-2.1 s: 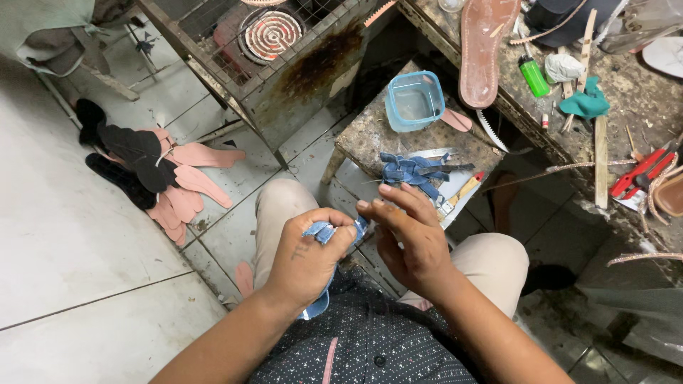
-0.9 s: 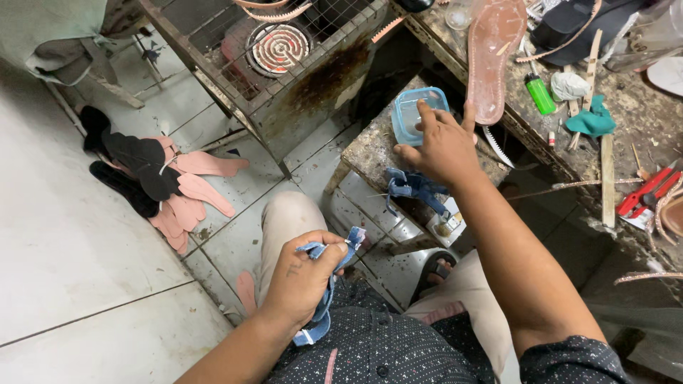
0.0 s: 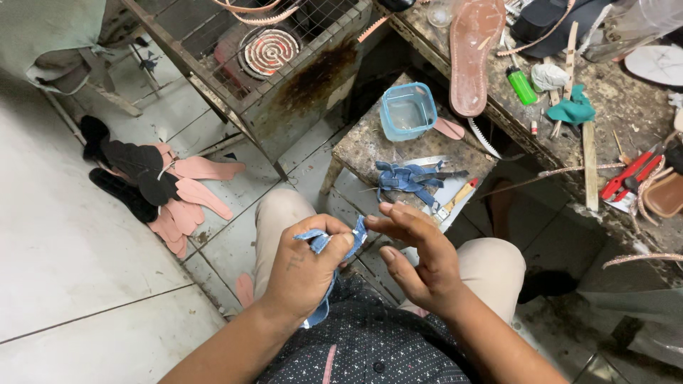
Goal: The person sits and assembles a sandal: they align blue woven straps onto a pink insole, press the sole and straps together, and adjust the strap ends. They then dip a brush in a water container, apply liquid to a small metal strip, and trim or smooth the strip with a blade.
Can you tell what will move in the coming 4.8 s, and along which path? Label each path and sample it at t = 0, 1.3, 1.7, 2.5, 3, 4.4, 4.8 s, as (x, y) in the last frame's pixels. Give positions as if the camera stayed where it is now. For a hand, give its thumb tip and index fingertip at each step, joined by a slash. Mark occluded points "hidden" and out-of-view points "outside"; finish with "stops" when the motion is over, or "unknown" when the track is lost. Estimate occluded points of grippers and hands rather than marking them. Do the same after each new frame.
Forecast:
blue woven denim sandal upper: (332, 267) (381, 270) (400, 299) (392, 278) (383, 286) (337, 254) (346, 276)
left hand: (350, 238)/(353, 244) (378, 280)/(378, 256) (389, 282)/(388, 272) (399, 256)/(403, 255) (389, 273)/(393, 262) (339, 230)/(341, 235) (357, 250)/(359, 250)
right hand: (387, 252)/(394, 213) (399, 282)/(398, 258) (450, 296)/(446, 277) (437, 289)/(445, 241) (418, 281)/(424, 244) (403, 235)/(396, 201) (398, 259)/(395, 223)

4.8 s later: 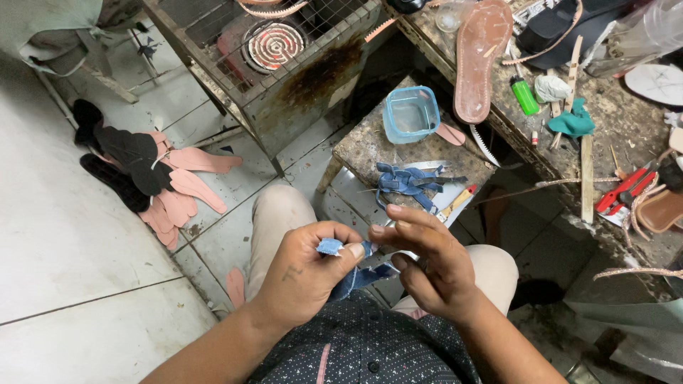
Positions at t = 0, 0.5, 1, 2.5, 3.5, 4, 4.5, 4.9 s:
blue woven denim sandal upper: (348, 276) (345, 286) (354, 285) (354, 302) (340, 293) (340, 304) (341, 293) (341, 292)
left hand: (360, 251)/(362, 251) (354, 249)/(364, 245) (364, 257)/(369, 258) (369, 259)/(369, 268) (356, 249)/(357, 260) (358, 260)/(363, 269) (356, 248)/(360, 257) (356, 247)/(362, 256)
right hand: (400, 261)/(402, 225) (429, 268)/(422, 229) (425, 265)/(420, 224) (412, 227)/(418, 220) (392, 268)/(387, 239) (390, 264)/(385, 242) (386, 270)/(386, 255) (387, 267)/(385, 256)

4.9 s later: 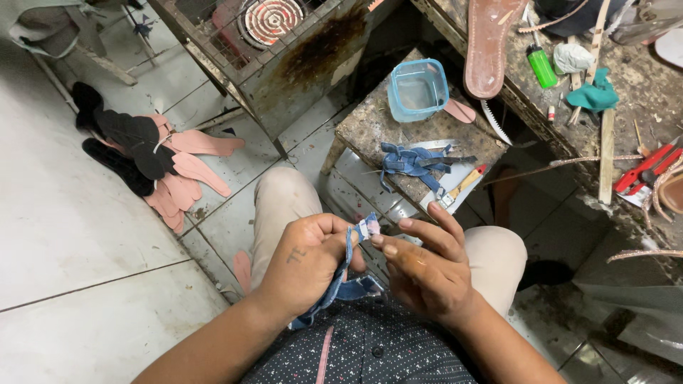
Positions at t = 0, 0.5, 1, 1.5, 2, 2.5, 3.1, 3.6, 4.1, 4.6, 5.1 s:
blue woven denim sandal upper: (341, 279) (342, 277) (346, 281) (354, 237) (352, 216) (302, 204) (265, 201) (283, 201) (287, 203) (292, 201) (290, 192)
left hand: (357, 233)/(363, 243) (352, 228)/(364, 233) (356, 232)/(369, 234) (335, 196)/(349, 189) (367, 238)/(376, 231) (340, 229)/(336, 211) (319, 225)/(321, 222) (317, 204)/(316, 212) (325, 207)/(319, 205) (331, 206)/(331, 210) (324, 202)/(332, 214)
right hand: (389, 254)/(386, 244) (391, 258)/(403, 215) (390, 244)/(389, 214) (375, 256)/(439, 176) (383, 235)/(431, 162) (382, 202)/(402, 146) (391, 119)/(415, 66) (382, 214)/(378, 178) (364, 237)/(363, 205) (362, 243)/(359, 211) (378, 246)/(380, 216)

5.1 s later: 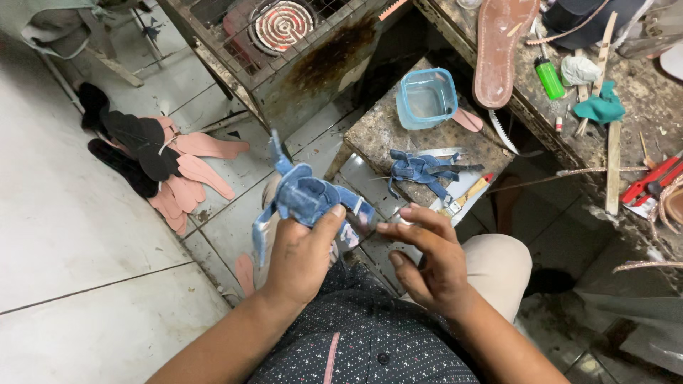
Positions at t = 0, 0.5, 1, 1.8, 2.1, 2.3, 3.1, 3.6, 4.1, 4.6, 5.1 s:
blue woven denim sandal upper: (307, 198) (332, 231) (313, 206) (299, 197) (284, 194) (291, 197) (283, 186) (292, 190) (291, 187) (298, 190) (292, 185)
left hand: (341, 210)/(349, 221) (347, 221)/(332, 190) (349, 218)/(342, 199) (342, 213)/(348, 214) (321, 203)/(328, 199) (329, 215)/(334, 199) (333, 205)/(326, 191) (345, 222)/(345, 209) (349, 225)/(351, 216) (357, 233)/(358, 218) (356, 226)/(362, 216)
right hand: (394, 254)/(399, 225) (385, 265)/(390, 224) (385, 255)/(388, 226) (383, 252)/(372, 237) (400, 212)/(404, 184) (416, 148)/(437, 103) (411, 182)/(414, 149) (379, 247)/(376, 222) (380, 258)/(377, 241) (385, 254)/(387, 231) (381, 283)/(387, 247)

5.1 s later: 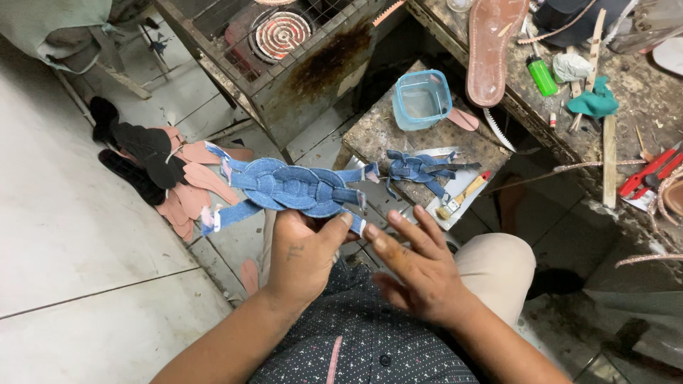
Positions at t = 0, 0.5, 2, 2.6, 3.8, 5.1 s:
blue woven denim sandal upper: (292, 187) (314, 196) (642, 123) stops
blue woven denim sandal upper: (417, 167) (417, 167) (425, 168) (398, 166) (330, 243) (340, 246)
left hand: (347, 218)/(353, 208) (363, 230)/(358, 194) (399, 349)/(447, 314) (391, 206)/(377, 197) (337, 199)/(337, 199) (346, 200)/(341, 201)
right hand: (374, 273)/(377, 237) (428, 226)/(474, 167) (468, 173)/(487, 128) (447, 163)/(475, 120) (402, 129)/(423, 80) (383, 225)/(377, 199)

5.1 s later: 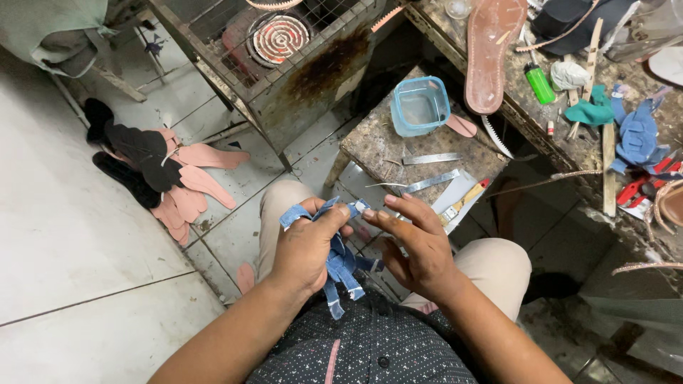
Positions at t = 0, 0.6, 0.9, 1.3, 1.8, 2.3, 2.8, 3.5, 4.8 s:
blue woven denim sandal upper: (337, 256) (342, 257) (343, 259) (326, 258) (340, 263) (340, 263) (345, 258) (339, 268) (328, 242)
left hand: (344, 211)/(339, 212) (345, 217)/(343, 212) (347, 225)/(349, 220) (330, 214)/(333, 213) (347, 221)/(354, 221) (345, 221)/(354, 221) (349, 224)/(361, 212) (343, 223)/(352, 235) (309, 192)/(327, 194)
right hand: (381, 237)/(376, 213) (408, 193)/(416, 150) (403, 139)/(423, 95) (414, 138)/(428, 101) (388, 233)/(377, 194) (388, 235)/(372, 212) (397, 224)/(392, 172) (395, 238)/(376, 205) (363, 239)/(398, 162)

